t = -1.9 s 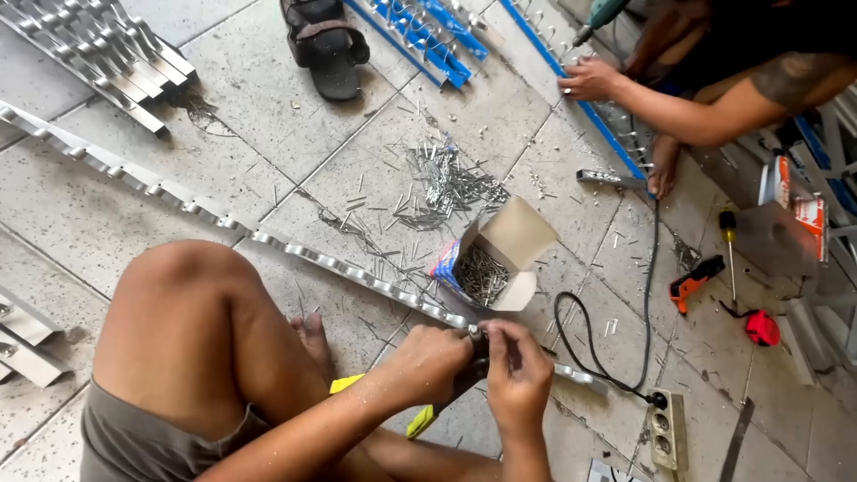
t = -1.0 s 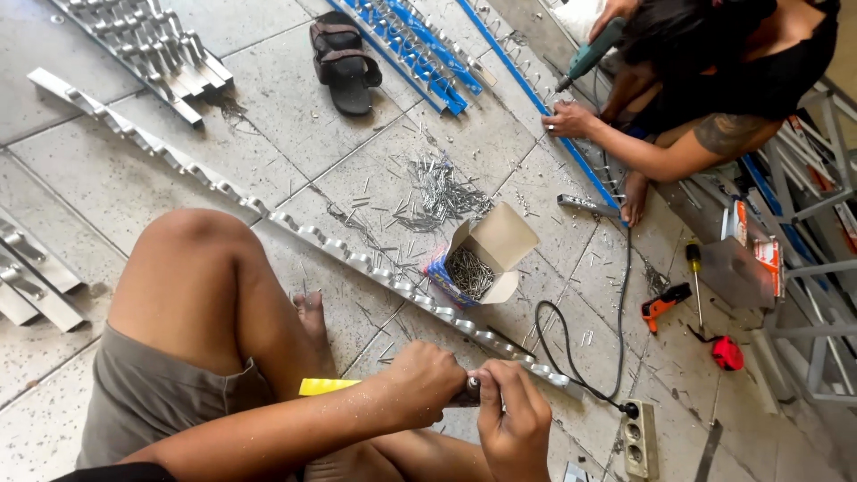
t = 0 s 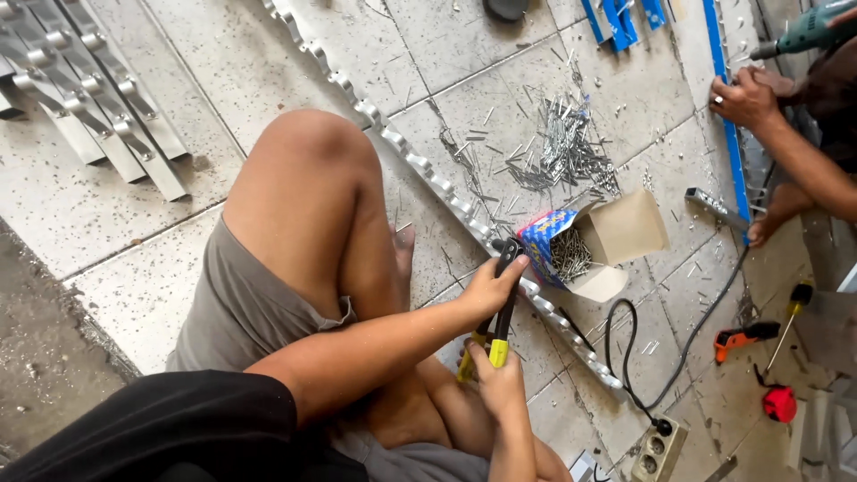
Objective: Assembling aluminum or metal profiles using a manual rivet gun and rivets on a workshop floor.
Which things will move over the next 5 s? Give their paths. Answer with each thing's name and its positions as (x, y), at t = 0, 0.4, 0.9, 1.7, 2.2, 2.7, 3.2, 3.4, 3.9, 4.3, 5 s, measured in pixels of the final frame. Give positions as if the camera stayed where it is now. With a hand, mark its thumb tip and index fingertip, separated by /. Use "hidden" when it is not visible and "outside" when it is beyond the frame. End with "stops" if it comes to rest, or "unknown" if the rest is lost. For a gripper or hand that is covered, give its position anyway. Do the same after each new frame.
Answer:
black rivet gun with yellow handles: (502, 311) (504, 308) (507, 306) (507, 304) (509, 311) (499, 310) (508, 319) (497, 322) (512, 319) (497, 318) (536, 310)
long silver aluminum profile with wavy strip: (388, 134) (388, 134) (388, 134) (406, 142) (400, 138) (396, 144) (400, 151) (407, 159) (408, 156) (403, 150) (417, 148)
left hand: (523, 259)/(516, 275) (518, 251)/(516, 270) (515, 250)/(516, 272) (517, 258)/(522, 280) (514, 257)/(518, 287) (507, 259)/(514, 287) (508, 264)/(514, 297) (509, 272)/(511, 310) (515, 271)/(516, 305) (515, 269)/(520, 306) (550, 330)/(539, 300)
right hand: (473, 347)/(473, 350) (477, 344)/(475, 347) (479, 342)/(480, 353) (481, 346)/(486, 353) (504, 374)/(502, 366) (475, 346)/(488, 354) (499, 375)/(499, 378) (461, 368)/(484, 367) (512, 377)/(512, 376) (460, 354)/(480, 361) (536, 398)/(531, 400)

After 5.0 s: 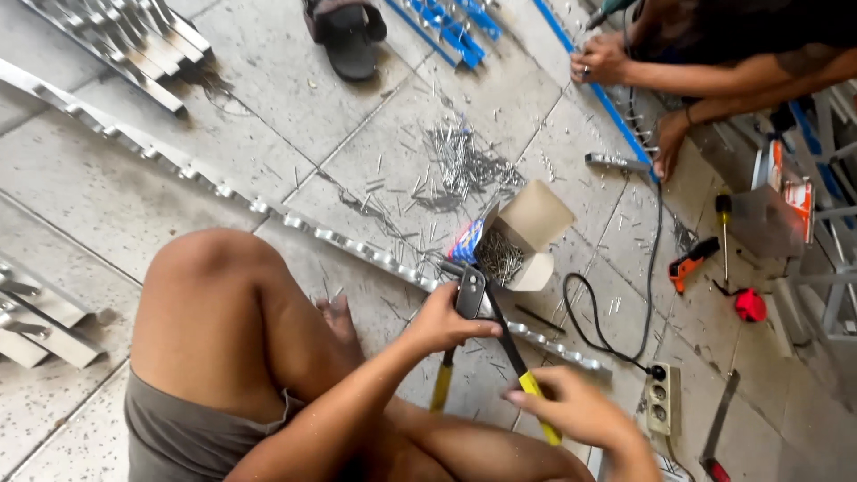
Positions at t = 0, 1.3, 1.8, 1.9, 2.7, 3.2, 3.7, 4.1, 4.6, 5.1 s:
black rivet gun with yellow handles: (479, 319) (480, 337) (477, 341) (479, 342) (479, 354) (526, 314) (471, 315) (459, 319) (452, 323) (450, 317)
long silver aluminum profile with wavy strip: (297, 222) (297, 222) (297, 222) (297, 222) (297, 222) (297, 222) (311, 205) (315, 218) (303, 214) (297, 220)
left hand: (496, 333)/(478, 308) (465, 371)/(472, 329) (457, 367)/(457, 338) (453, 366)/(460, 336) (460, 384)/(463, 344) (575, 280)/(537, 297) (376, 247)/(375, 244) (405, 264)/(409, 256) (401, 262)/(404, 256) (393, 263)/(397, 265)
right hand: (513, 401)/(512, 404) (518, 290)/(513, 281) (532, 339)/(531, 329) (548, 340)/(547, 332) (541, 348)/(538, 334) (537, 374)/(479, 321) (483, 331)/(477, 331) (467, 334)/(474, 336) (464, 343)/(460, 344) (463, 337)/(464, 341)

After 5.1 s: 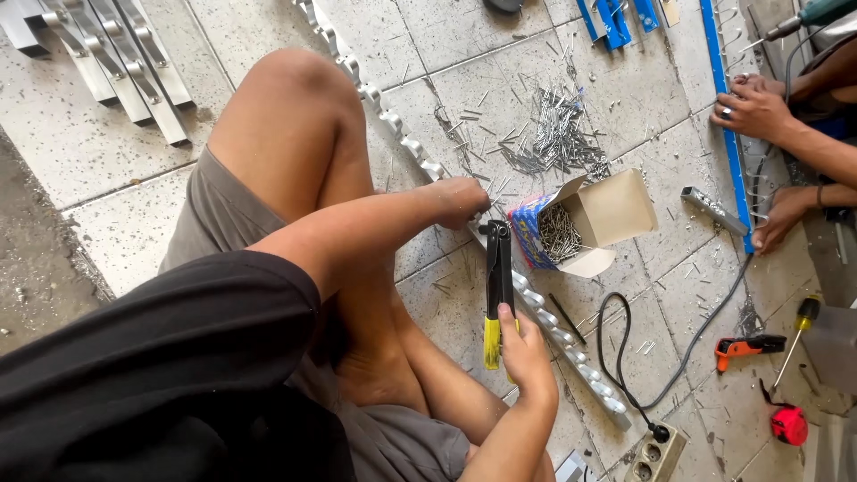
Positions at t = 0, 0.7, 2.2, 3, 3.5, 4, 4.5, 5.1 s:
black rivet gun with yellow handles: (498, 287) (498, 291) (488, 294) (496, 299) (482, 295) stops
long silver aluminum profile with wavy strip: (400, 135) (422, 152) (414, 154) (411, 163) (410, 160) (416, 165) stops
left hand: (466, 216)/(468, 219) (494, 235)/(478, 222) (480, 228)/(497, 267) (491, 236)/(489, 280) (499, 240)/(496, 281) (497, 236)/(502, 281) (498, 239)/(497, 285) (491, 234)/(499, 279)
right hand: (505, 308)/(500, 317) (486, 308)/(489, 341) (480, 355)/(487, 353) (498, 360)/(506, 364) (454, 334)/(463, 339) (458, 343)/(473, 353) (472, 362)/(474, 369) (453, 340)/(465, 347)

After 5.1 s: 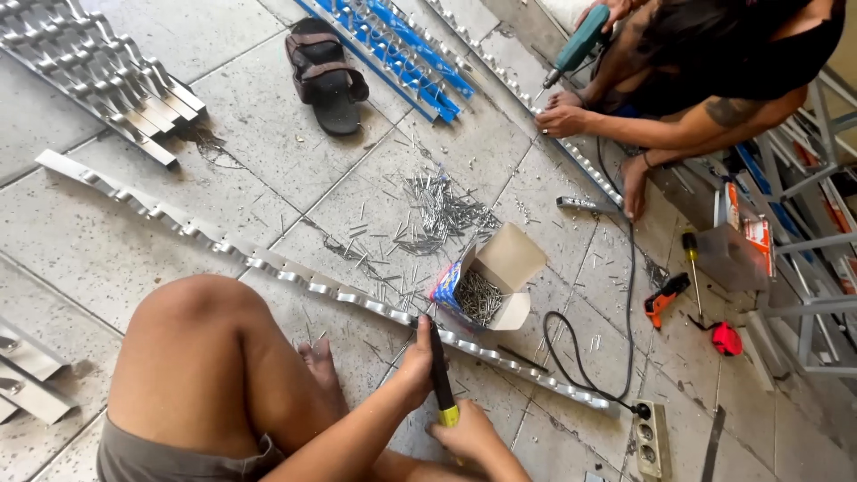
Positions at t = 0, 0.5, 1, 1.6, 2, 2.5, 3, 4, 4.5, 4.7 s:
black rivet gun with yellow handles: (439, 375) (442, 383) (448, 376) (469, 376) (470, 378) (461, 348) (452, 403) (427, 377) stops
long silver aluminum profile with wavy strip: (324, 285) (322, 289) (320, 297) (300, 287) stops
left hand: (417, 317)/(444, 350) (423, 319)/(449, 353) (444, 324)/(456, 356) (485, 405)/(467, 383) (486, 412)/(460, 389) (464, 392)/(448, 345) (460, 423)/(447, 381) (428, 317)/(427, 349) (422, 321)/(423, 342) (420, 322)/(425, 347)
right hand: (434, 430)/(446, 429) (431, 426)/(451, 426) (435, 408)/(448, 424) (509, 350)/(502, 354) (498, 312)/(495, 309) (482, 311)/(480, 308) (498, 349)/(492, 330) (398, 425)/(403, 420) (403, 415)/(409, 423) (395, 424)/(417, 423)

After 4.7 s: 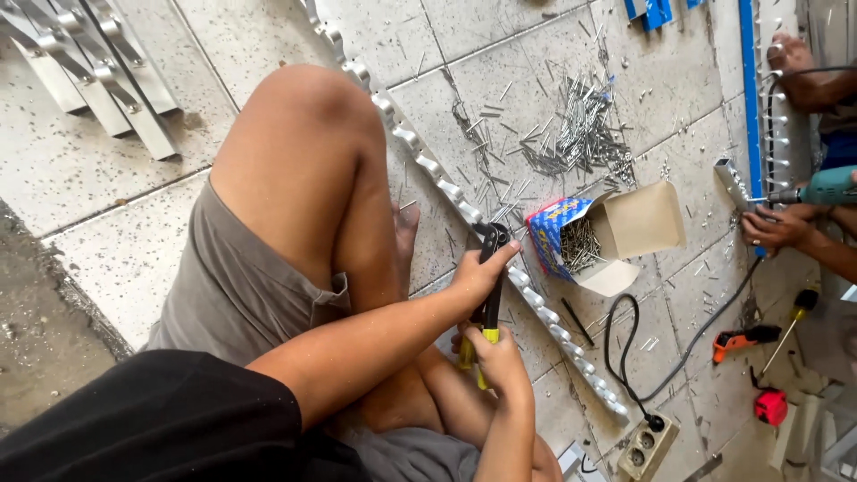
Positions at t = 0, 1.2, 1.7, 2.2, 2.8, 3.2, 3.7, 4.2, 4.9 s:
black rivet gun with yellow handles: (490, 295) (491, 301) (490, 302) (498, 308) (502, 309) (504, 308) (501, 300) (513, 315) (544, 335)
long silver aluminum profile with wavy strip: (404, 134) (422, 168) (427, 175) (439, 181) (438, 177) (437, 174) (444, 179) (453, 189) (442, 183)
left hand: (518, 247)/(505, 271) (501, 245)/(517, 291) (504, 248)/(517, 279) (511, 248)/(521, 294) (511, 247)/(522, 279) (517, 251)/(522, 292) (517, 249)/(524, 294) (548, 273)/(530, 295) (558, 352)/(546, 326)
right hand: (447, 324)/(463, 333) (470, 344)/(477, 340) (464, 337)/(474, 340) (466, 343)/(475, 353) (476, 359)/(479, 361) (470, 345)/(481, 352) (472, 332)/(480, 339) (484, 342)/(486, 349) (574, 355)/(567, 345)

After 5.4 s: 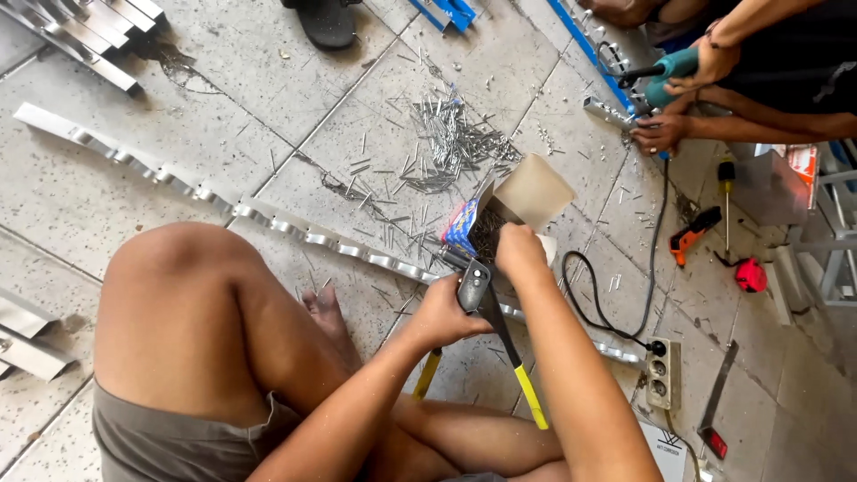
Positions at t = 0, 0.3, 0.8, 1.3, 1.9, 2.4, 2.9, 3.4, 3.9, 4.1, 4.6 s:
black rivet gun with yellow handles: (478, 308) (481, 304) (482, 313) (492, 353) (490, 363) (488, 366) (485, 361) (481, 365) (458, 322) (460, 323) (435, 323)
left hand: (499, 325)/(473, 301) (496, 324)/(475, 293) (488, 338)/(472, 303) (491, 378)/(481, 337) (496, 369)/(479, 345) (496, 369)/(476, 346) (493, 366)/(475, 344) (497, 367)/(469, 342) (466, 277)/(454, 299) (485, 283)/(476, 293) (434, 271)/(433, 291)
right hand: (506, 253)/(507, 246) (501, 249)/(499, 254) (502, 266)/(500, 258) (542, 315)/(538, 303) (533, 328)/(528, 308) (515, 320)/(513, 299) (494, 317)/(492, 313) (504, 314)/(502, 302) (426, 397)/(425, 363) (441, 384)/(442, 369) (436, 368)/(427, 365)

